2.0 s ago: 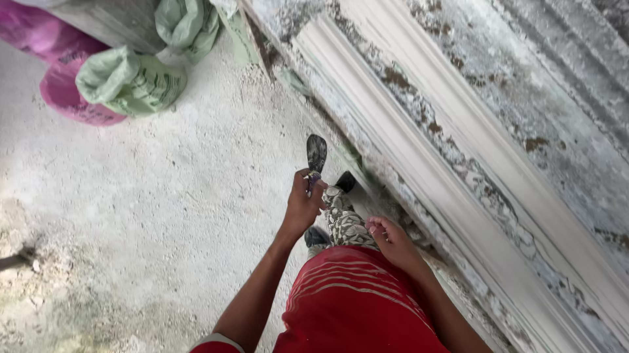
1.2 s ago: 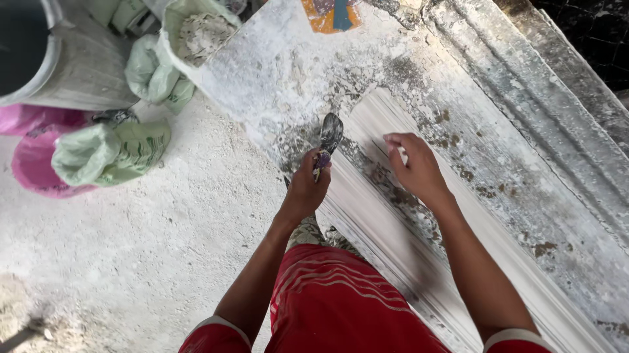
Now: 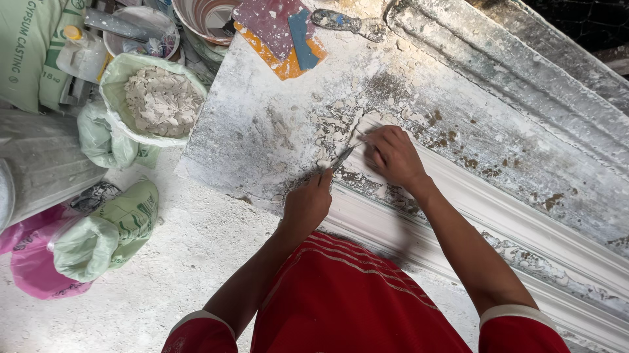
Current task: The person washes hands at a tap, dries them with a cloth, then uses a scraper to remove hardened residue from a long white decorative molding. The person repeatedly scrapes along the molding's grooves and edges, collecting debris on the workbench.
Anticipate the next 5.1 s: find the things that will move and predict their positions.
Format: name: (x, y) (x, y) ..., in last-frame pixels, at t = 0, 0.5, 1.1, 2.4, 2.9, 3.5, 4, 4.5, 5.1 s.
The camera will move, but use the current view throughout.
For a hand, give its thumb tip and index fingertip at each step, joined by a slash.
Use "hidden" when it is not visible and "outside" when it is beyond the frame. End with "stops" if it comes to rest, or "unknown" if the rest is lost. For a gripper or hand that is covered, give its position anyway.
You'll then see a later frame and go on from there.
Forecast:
metal scraper with purple handle: (338, 163) (343, 154) (339, 137) (347, 122) (304, 149) (334, 136) (320, 123) (188, 101) (211, 112)
left hand: (326, 191)/(327, 169) (331, 180)/(333, 160) (331, 154)/(324, 153) (343, 116)/(337, 116) (283, 167)/(298, 154) (318, 157)/(328, 142) (315, 145)/(318, 130) (195, 113)/(196, 111) (218, 125)/(223, 120)
right hand: (373, 150)/(364, 137) (373, 147)/(368, 137) (368, 134)/(369, 126) (362, 147)/(364, 140) (363, 146)/(366, 138) (364, 145)/(368, 140) (368, 135)/(372, 126) (353, 139)/(353, 129) (354, 149)/(352, 143)

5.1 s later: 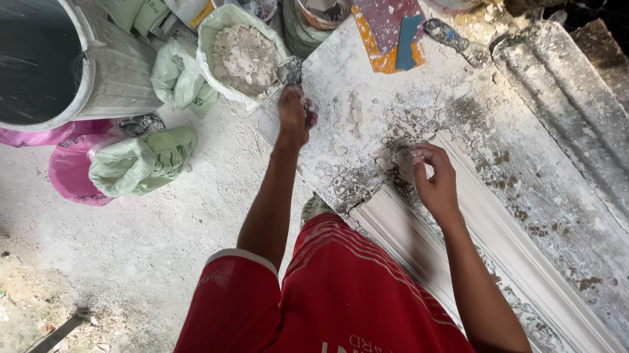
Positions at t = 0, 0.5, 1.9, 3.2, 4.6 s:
metal scraper with purple handle: (292, 80) (270, 85) (304, 67) (498, 205) (419, 132)
left hand: (293, 94)/(300, 92) (278, 108)/(262, 94) (303, 93)/(290, 62) (469, 202)/(466, 204) (418, 136)/(424, 140)
right hand: (415, 159)/(415, 153) (404, 166)/(403, 159) (398, 183)/(396, 174) (496, 214)/(485, 199) (422, 175)/(438, 136)

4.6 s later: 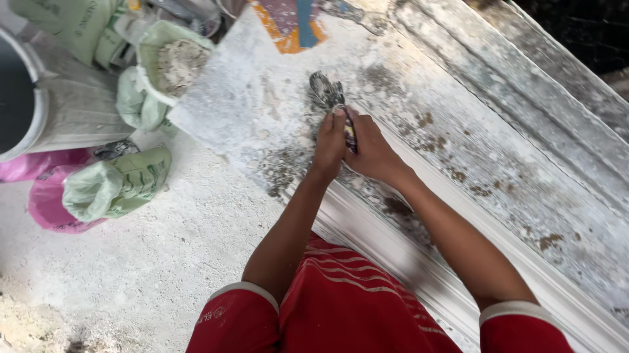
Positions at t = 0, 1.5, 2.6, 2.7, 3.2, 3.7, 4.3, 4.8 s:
metal scraper with purple handle: (336, 106) (399, 140) (506, 226) (535, 249) (591, 291) outside outside outside
left hand: (340, 112)/(350, 116) (383, 128)/(389, 127) (500, 212)/(500, 209) (529, 237)/(529, 232) (585, 281)/(591, 276) outside outside outside
right hand: (343, 147)/(348, 105) (385, 255)/(392, 249) (464, 352)/(468, 344) outside outside outside outside outside

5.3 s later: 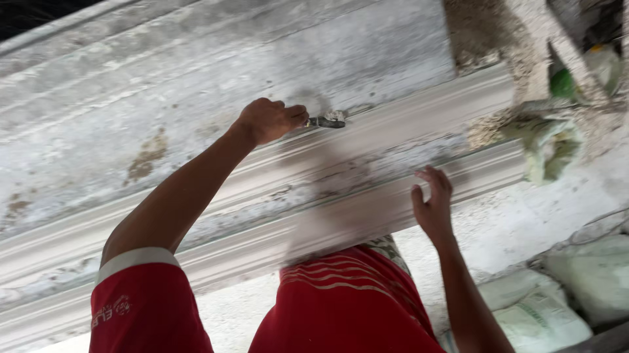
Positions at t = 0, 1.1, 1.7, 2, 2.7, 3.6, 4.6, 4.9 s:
metal scraper with purple handle: (320, 123) (376, 59) (374, 58) (322, 169) outside outside outside outside
left hand: (292, 123)/(302, 115) (368, 60)/(343, 68) (348, 85)/(359, 65) (329, 189)/(309, 171) outside outside outside outside
right hand: (415, 186)/(416, 173) (473, 152)/(473, 139) (480, 143)/(480, 130) (412, 165)/(407, 155) (226, 328)/(220, 325) outside outside outside

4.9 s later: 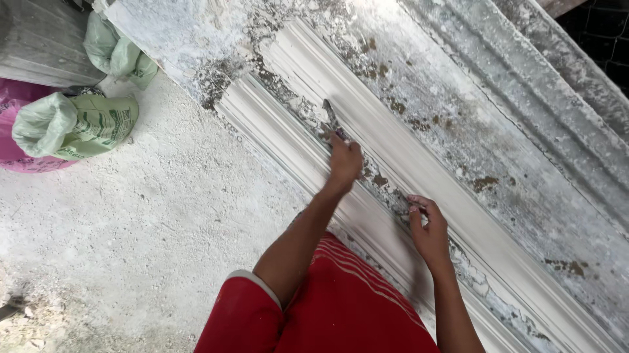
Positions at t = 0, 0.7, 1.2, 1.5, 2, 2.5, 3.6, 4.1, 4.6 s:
metal scraper with purple handle: (333, 121) (307, 85) (310, 89) (306, 86) (308, 85) (302, 91) (246, 31) (299, 98) (317, 100)
left hand: (350, 134)/(329, 124) (337, 111)/(317, 105) (320, 99)/(301, 90) (318, 97)/(297, 85) (322, 105)/(309, 96) (307, 115)/(290, 102) (243, 58)/(252, 47) (270, 97)/(287, 99) (289, 94)/(300, 99)
right hand: (413, 207)/(412, 198) (407, 197)/(405, 189) (398, 182)/(395, 175) (391, 180)/(387, 173) (402, 200)/(400, 192) (401, 211)/(398, 202) (294, 134)/(295, 125) (313, 203)/(321, 198) (308, 216)/(316, 212)

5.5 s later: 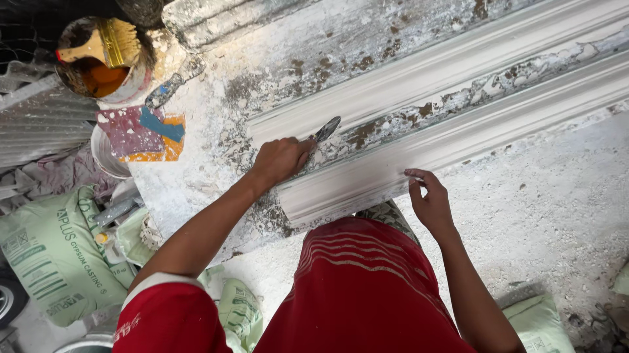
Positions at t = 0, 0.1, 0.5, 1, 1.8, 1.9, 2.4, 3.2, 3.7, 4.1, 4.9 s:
metal scraper with purple handle: (323, 132) (328, 130) (343, 123) (370, 109) (422, 87) (423, 87) (431, 85) (475, 67) (551, 32) (588, 14) outside
left hand: (311, 151)/(314, 146) (310, 150)/(315, 144) (326, 140)/(331, 137) (356, 121)/(356, 120) (405, 109)/(410, 100) (405, 109)/(414, 98) (410, 104)/(417, 96) (456, 85)/(462, 79) (536, 47)/(532, 46) (574, 31)/(568, 29) outside
right hand: (410, 180)/(409, 171) (412, 182)/(411, 172) (427, 186)/(427, 175) (461, 159)/(460, 149) (532, 126)/(529, 117) (534, 128)/(532, 119) (527, 138)/(525, 129) (535, 160)/(532, 151) (603, 124)/(598, 114) outside outside

